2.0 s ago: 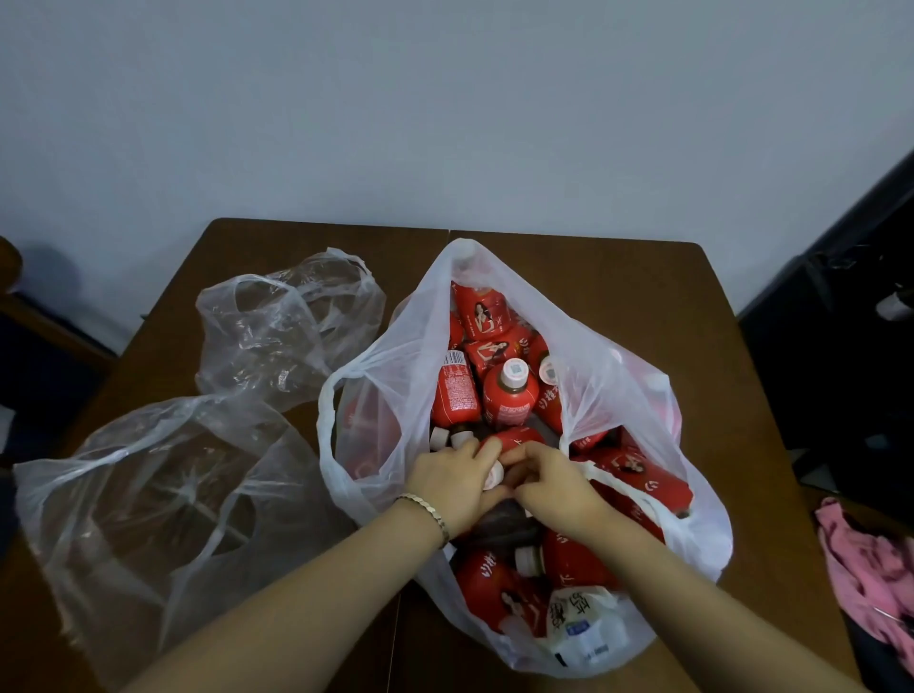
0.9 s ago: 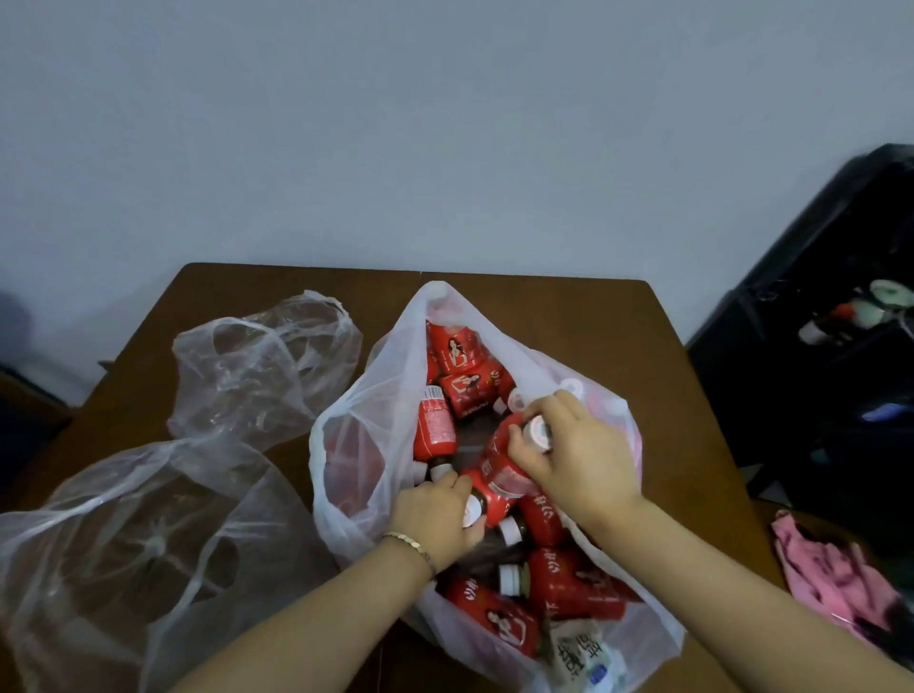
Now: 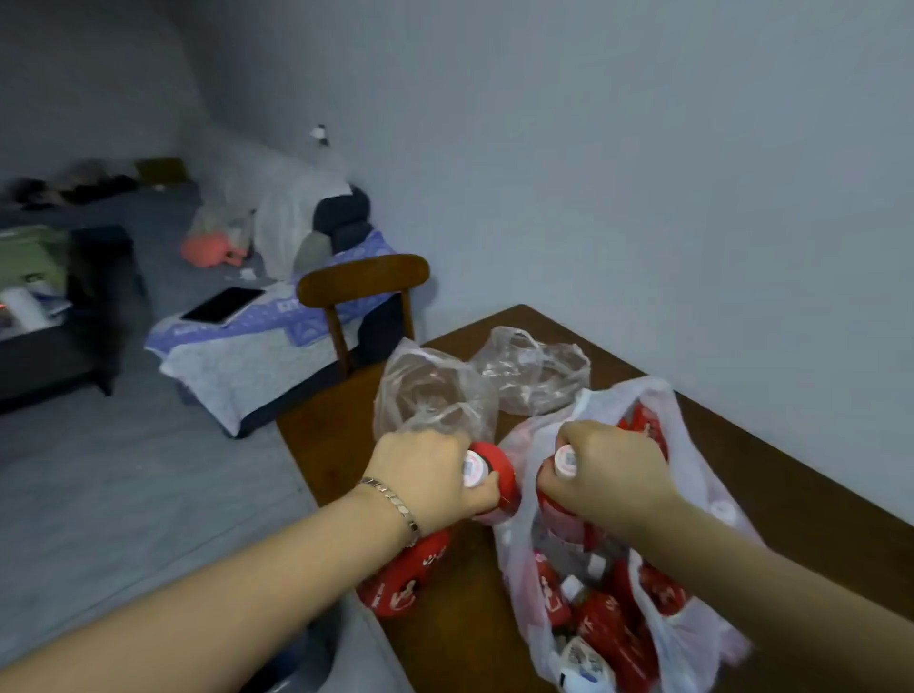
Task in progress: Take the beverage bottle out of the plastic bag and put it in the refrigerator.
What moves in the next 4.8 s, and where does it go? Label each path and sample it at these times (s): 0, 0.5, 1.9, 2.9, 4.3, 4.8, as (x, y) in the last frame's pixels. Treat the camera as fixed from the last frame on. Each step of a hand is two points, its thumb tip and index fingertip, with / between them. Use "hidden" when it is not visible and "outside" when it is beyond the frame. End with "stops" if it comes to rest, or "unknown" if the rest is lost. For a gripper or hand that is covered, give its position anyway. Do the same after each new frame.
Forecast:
red juice bottle with white cap: (491, 481) outside hidden hidden hidden hidden
red juice bottle with white cap: (567, 510) outside hidden hidden hidden hidden
left hand: (506, 465)/(470, 440) outside unknown
right hand: (540, 447)/(558, 455) outside unknown

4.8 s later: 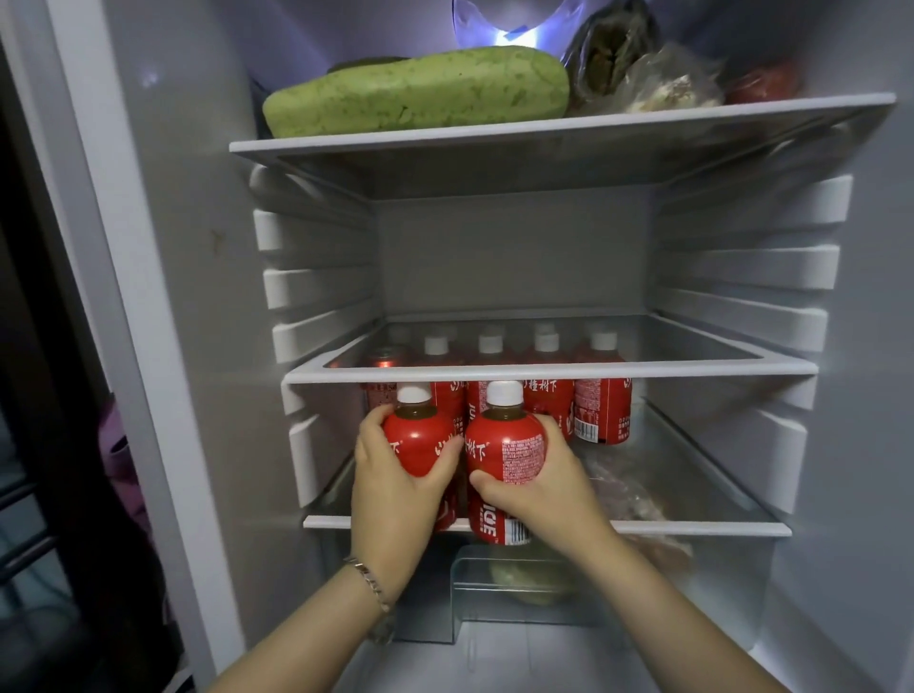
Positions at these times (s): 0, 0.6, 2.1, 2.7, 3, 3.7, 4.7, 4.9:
red juice bottle with white cap: (420, 457) (367, 417) hidden hidden hidden hidden hidden hidden
red juice bottle with white cap: (504, 469) (434, 425) hidden hidden hidden hidden hidden hidden
left hand: (458, 438)/(397, 396) (395, 496)/(369, 435) unknown
right hand: (465, 481)/(507, 416) (403, 430)/(459, 413) unknown

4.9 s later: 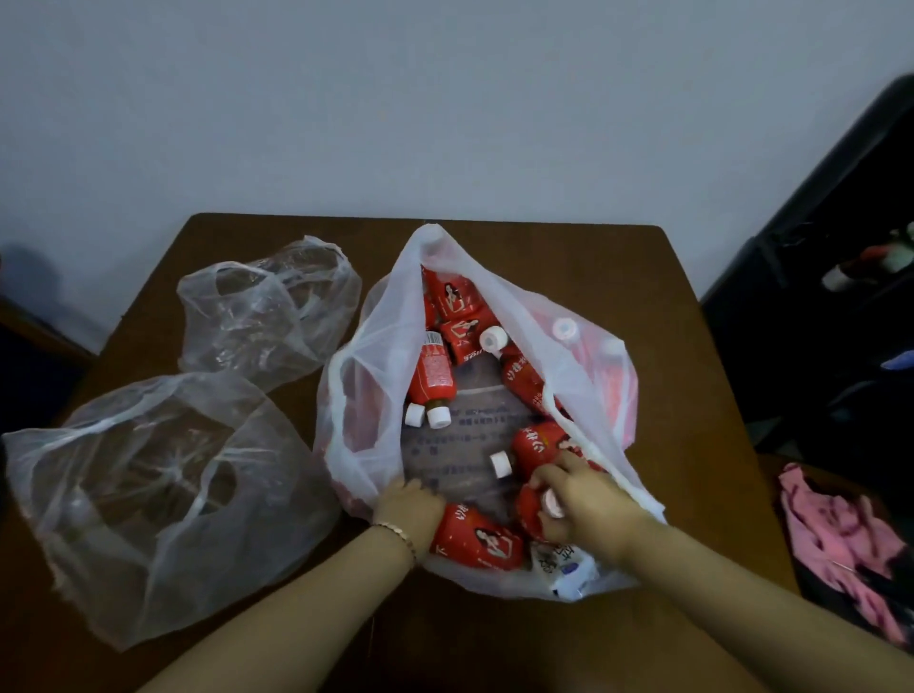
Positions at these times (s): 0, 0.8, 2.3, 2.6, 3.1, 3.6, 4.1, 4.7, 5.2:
red juice bottle with white cap: (478, 539) (493, 520) hidden hidden (507, 611) hidden hidden hidden hidden
red juice bottle with white cap: (537, 510) (488, 492) (511, 509) (513, 505) (524, 462) hidden hidden hidden hidden
red juice bottle with white cap: (543, 447) (543, 447) hidden (542, 449) (564, 412) hidden hidden hidden hidden
left hand: (436, 526)/(439, 497) (503, 515)/(473, 436) (505, 523)/(477, 506) (515, 501)/(495, 454) (534, 443)/(448, 412) unknown
right hand: (533, 512)/(524, 471) (487, 467)/(486, 479) (515, 439)/(510, 416) (532, 436)/(548, 423) (537, 399)/(553, 372) unknown

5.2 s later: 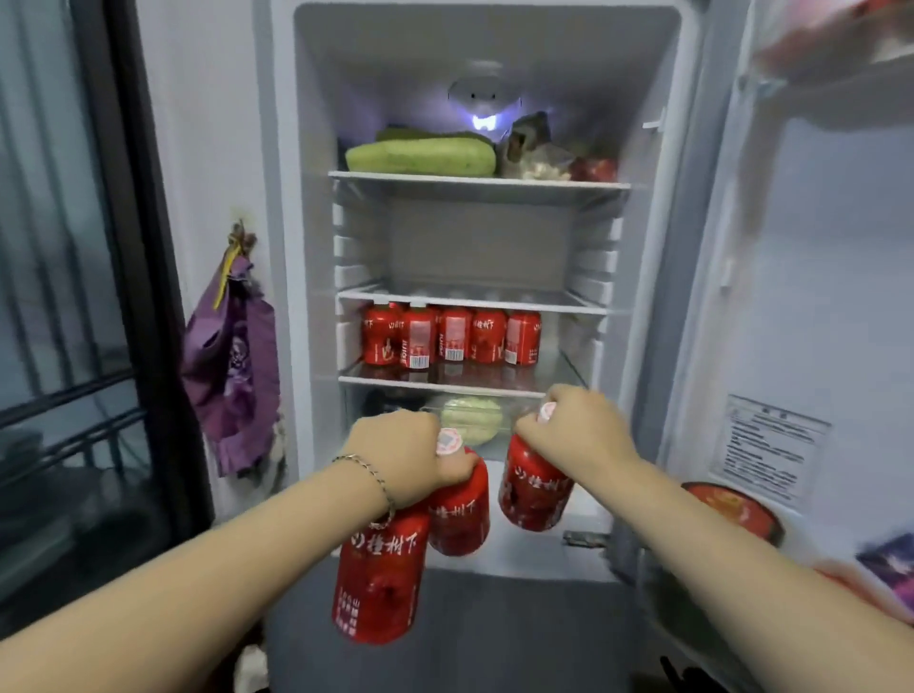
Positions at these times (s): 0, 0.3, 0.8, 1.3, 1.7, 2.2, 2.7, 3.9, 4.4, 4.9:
red juice bottle with white cap: (381, 572) (370, 422) (381, 389) (373, 378) (379, 378) (403, 373) (402, 378) (404, 383) (414, 379) (520, 356)
red juice bottle with white cap: (458, 504) (428, 390) (432, 377) (428, 373) (434, 364) (486, 358) (493, 361) (491, 343) stops
red juice bottle with white cap: (536, 479) (478, 357) (460, 347) (454, 331) (434, 307) stops
left hand: (483, 444)/(438, 449) (443, 352)/(409, 356) (446, 336)/(418, 342) (440, 331)/(413, 338) (448, 323)/(425, 332) (441, 307)/(431, 315) (433, 303)/(440, 296) (434, 311)/(441, 290) (437, 315)/(440, 299) (462, 320)/(469, 298)
right hand: (525, 409)/(540, 417) (492, 319)/(498, 325) (455, 308)/(473, 314) (439, 347)/(473, 347) (408, 362)/(425, 324) (460, 350)/(492, 321) (468, 353)/(500, 327) (465, 336)/(501, 320) (404, 383)/(424, 325) (500, 351)/(536, 326)

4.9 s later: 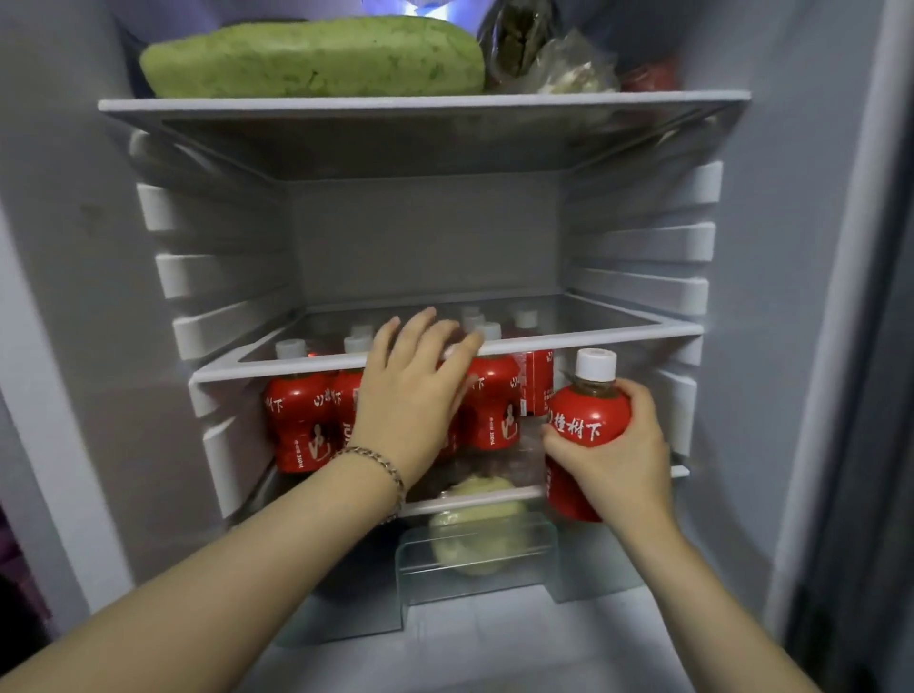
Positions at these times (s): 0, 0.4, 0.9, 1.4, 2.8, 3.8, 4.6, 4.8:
red juice bottle with white cap: (586, 440) (549, 390) (552, 381) (534, 419) hidden hidden hidden hidden
left hand: (454, 380)/(459, 339) (408, 391)/(447, 334) (451, 371)/(448, 344) (574, 596)/(566, 586) unknown
right hand: (539, 430)/(593, 373) (509, 387)/(563, 351) (478, 422)/(583, 390) (641, 659)/(638, 663) unknown

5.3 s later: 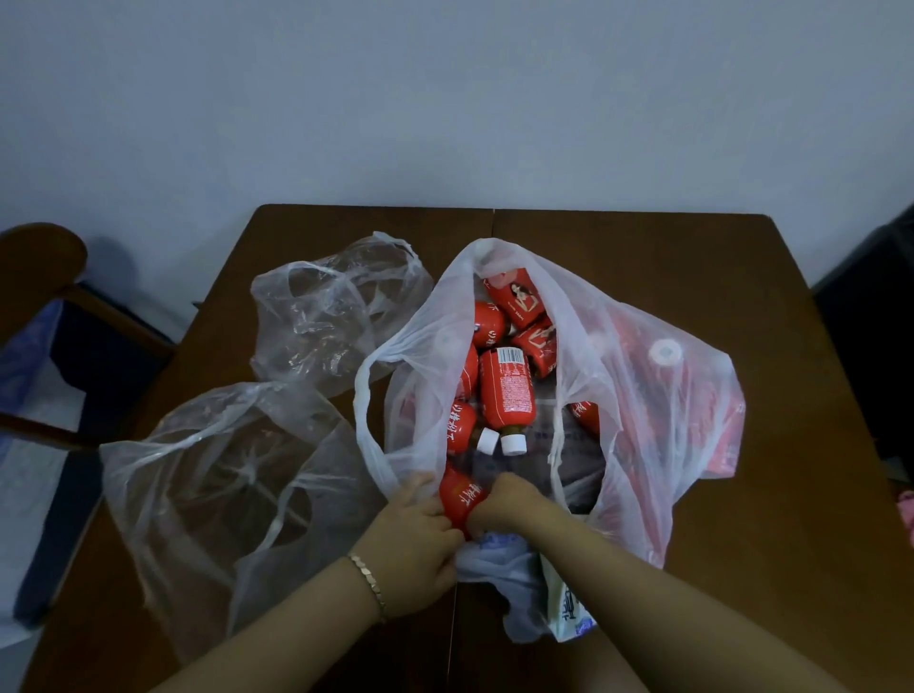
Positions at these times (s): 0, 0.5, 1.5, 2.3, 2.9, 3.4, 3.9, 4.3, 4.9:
red juice bottle with white cap: (460, 494) (459, 487) (477, 498) (486, 501) (494, 504) (499, 503) (486, 504) outside hidden
red juice bottle with white cap: (507, 387) (507, 387) (501, 390) (534, 423) (528, 414) (513, 411) (511, 409) outside hidden
red juice bottle with white cap: (458, 427) (458, 427) (458, 427) (567, 491) (543, 499) (547, 488) (624, 515) outside hidden
left hand: (461, 568)/(441, 578) (466, 547)/(475, 522) (474, 490)/(467, 467) (492, 495)/(482, 468) (501, 504)/(496, 474) (502, 505)/(498, 474) (482, 477)/(468, 478) unknown
right hand: (464, 536)/(482, 508) (475, 502)/(495, 488) (449, 455)/(466, 436) (538, 443)/(546, 443) (502, 419)/(539, 369) (515, 396)/(535, 382) (509, 445)/(515, 381) outside unknown

